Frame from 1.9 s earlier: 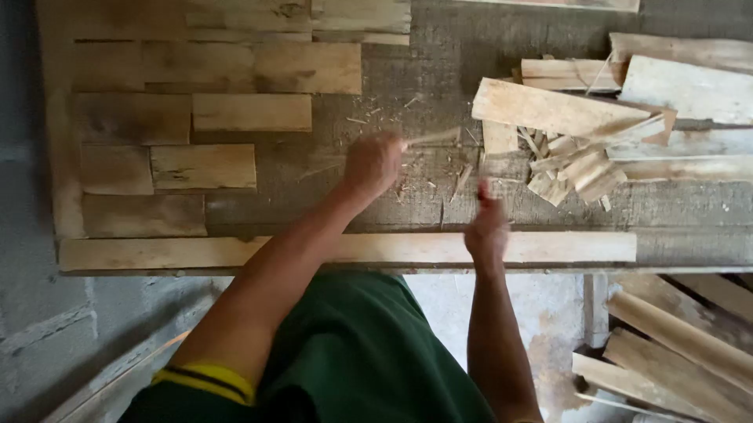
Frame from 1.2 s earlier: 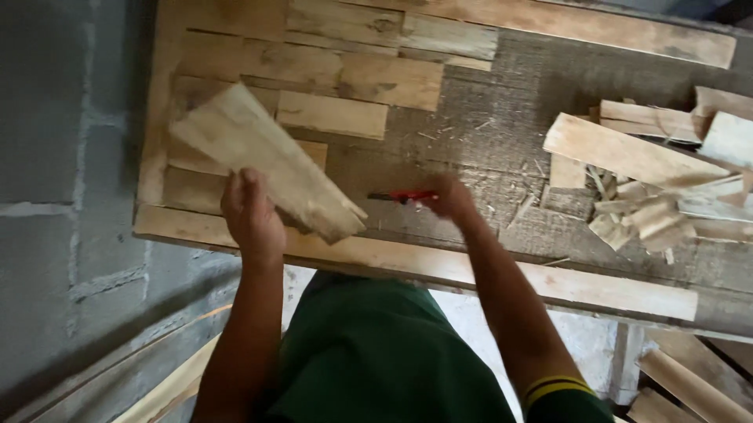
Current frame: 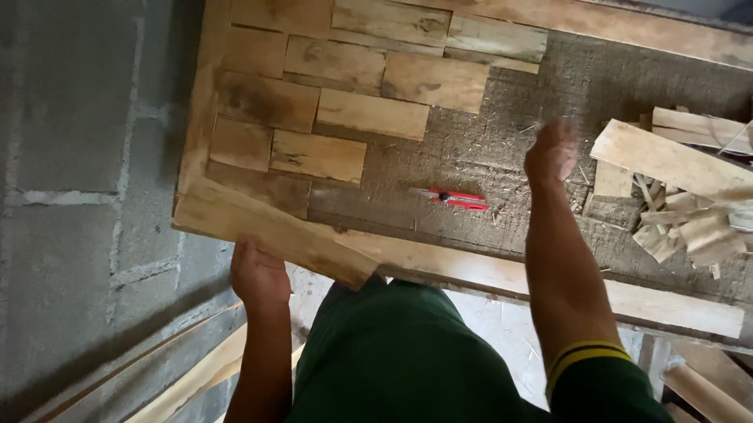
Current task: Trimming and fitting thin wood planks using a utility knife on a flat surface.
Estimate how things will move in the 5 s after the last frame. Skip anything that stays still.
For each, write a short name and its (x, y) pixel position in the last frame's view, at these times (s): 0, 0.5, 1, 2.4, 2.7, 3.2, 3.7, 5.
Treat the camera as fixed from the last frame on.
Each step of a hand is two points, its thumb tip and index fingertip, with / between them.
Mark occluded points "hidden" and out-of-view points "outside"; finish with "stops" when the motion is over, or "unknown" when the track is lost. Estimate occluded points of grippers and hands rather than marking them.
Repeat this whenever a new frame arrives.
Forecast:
thin wood plank with a split end: (278, 233) (281, 226) (294, 210) (276, 193) (380, 204) (394, 215) (380, 223) (392, 211)
red utility knife: (453, 199) (453, 199) (453, 199) (591, 202) (584, 195) stops
left hand: (246, 238)/(246, 216) (252, 235)/(258, 218) (264, 216)/(267, 201) (263, 217)/(258, 210) (354, 221)/(353, 218) (366, 223)/(370, 224) (351, 227)/(353, 228) (346, 232)/(348, 233)
right hand: (551, 137)/(553, 127) (529, 133)/(540, 126) (500, 225)/(499, 214) (554, 185)/(560, 178) (468, 197)/(467, 186) (469, 219)/(465, 222) (451, 227)/(448, 223) (461, 224)/(463, 228)

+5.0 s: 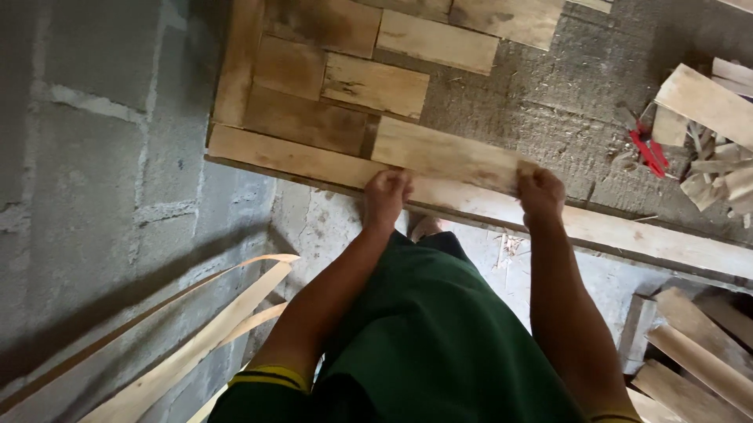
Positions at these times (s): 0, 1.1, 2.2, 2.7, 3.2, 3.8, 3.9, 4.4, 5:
thin wood plank with a split end: (451, 156) (438, 153) (438, 155) (438, 155) (448, 156) (466, 180) (468, 174) (463, 158) (443, 154)
left hand: (403, 175)/(404, 177) (396, 197)/(383, 167) (397, 198)/(383, 169) (396, 197)/(381, 168) (397, 198)/(383, 167) (397, 196)/(384, 180) (396, 197)/(384, 176) (395, 196)/(381, 170) (392, 194)/(382, 168)
right hand: (519, 173)/(519, 177) (501, 161)/(508, 175) (502, 168)/(508, 176) (496, 165)/(513, 166) (521, 163)/(523, 165) (550, 187)/(552, 168) (551, 187)/(560, 158) (534, 176)/(537, 173) (511, 171)/(516, 166)

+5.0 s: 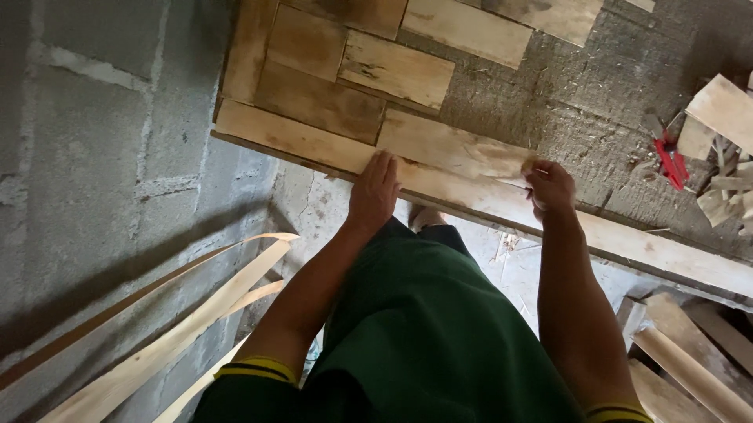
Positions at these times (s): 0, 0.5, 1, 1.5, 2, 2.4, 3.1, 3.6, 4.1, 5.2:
red utility knife: (665, 155) (665, 155) (665, 155) (665, 155) (665, 155) (665, 155) (665, 155) (665, 155) (665, 141) (514, 170)
left hand: (400, 186)/(392, 158) (400, 184)/(391, 155) (400, 185)/(390, 155) (401, 185)/(392, 155) (401, 185)/(391, 155) (401, 185)/(391, 154) (406, 191)/(399, 159) (456, 176)/(470, 153) (469, 176)/(476, 157) (471, 175)/(472, 159)
right hand: (523, 171)/(529, 165) (520, 168)/(524, 166) (519, 169)/(522, 164) (517, 165)/(524, 163) (517, 163)/(521, 163) (517, 163)/(521, 164) (545, 159)/(546, 162) (645, 176)/(669, 159) (662, 156)/(668, 149) (502, 202)/(516, 163)

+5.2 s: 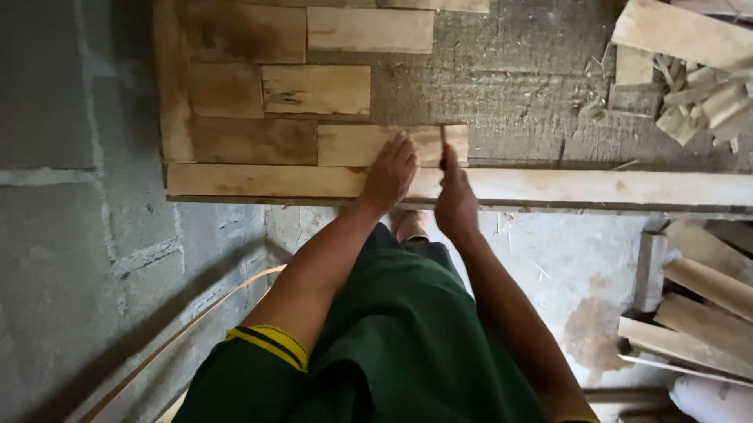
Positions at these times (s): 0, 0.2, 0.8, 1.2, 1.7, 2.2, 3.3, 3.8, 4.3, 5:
red utility knife: (445, 153) (433, 152) (429, 153) (429, 152) (428, 151) (428, 152) (429, 151) (428, 161) (427, 174) (426, 182)
right hand: (451, 185)/(449, 145) (435, 186)/(443, 148) (429, 193)/(438, 149) (429, 192)/(438, 149) (426, 190)/(439, 149) (427, 194)/(438, 150) (427, 188)/(436, 146) (429, 201)/(433, 156) (424, 215)/(432, 167) (423, 219)/(433, 179)

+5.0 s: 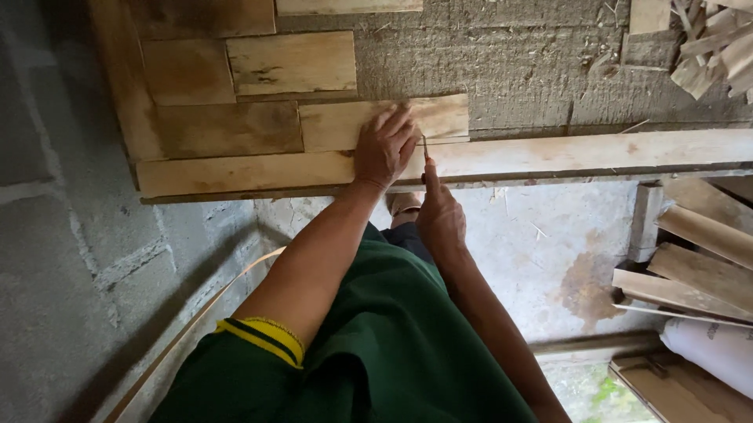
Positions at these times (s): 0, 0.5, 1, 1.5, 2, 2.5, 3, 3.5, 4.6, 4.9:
red utility knife: (427, 165) (429, 176) (426, 131) (425, 132) (422, 131) (424, 150) (426, 174) (427, 174) (458, 157) (455, 164)
right hand: (424, 202)/(433, 159) (427, 214)/(435, 170) (430, 167)/(436, 128) (428, 169)/(434, 127) (428, 162)/(425, 123) (429, 182)/(423, 146) (431, 211)/(429, 172) (430, 208)/(433, 168) (460, 170)/(467, 163) (459, 172)/(467, 167)

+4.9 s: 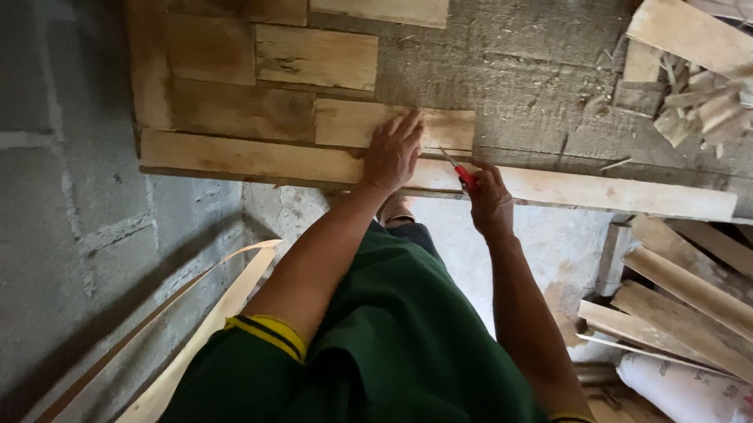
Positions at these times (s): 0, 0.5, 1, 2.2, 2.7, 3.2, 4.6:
red utility knife: (461, 173) (474, 169) (488, 130) (490, 126) (451, 130) (435, 135) (427, 158)
left hand: (418, 148)/(422, 121) (420, 150)/(423, 121) (372, 134)/(372, 110) (318, 128)/(301, 95) (404, 149)/(411, 128) (413, 147)/(423, 125) (421, 143)/(417, 140)
right hand: (465, 181)/(472, 176) (472, 180)/(475, 161) (484, 146)/(490, 132) (488, 142)/(493, 135) (455, 154)/(459, 126) (439, 168)/(444, 132) (427, 189)/(431, 153)

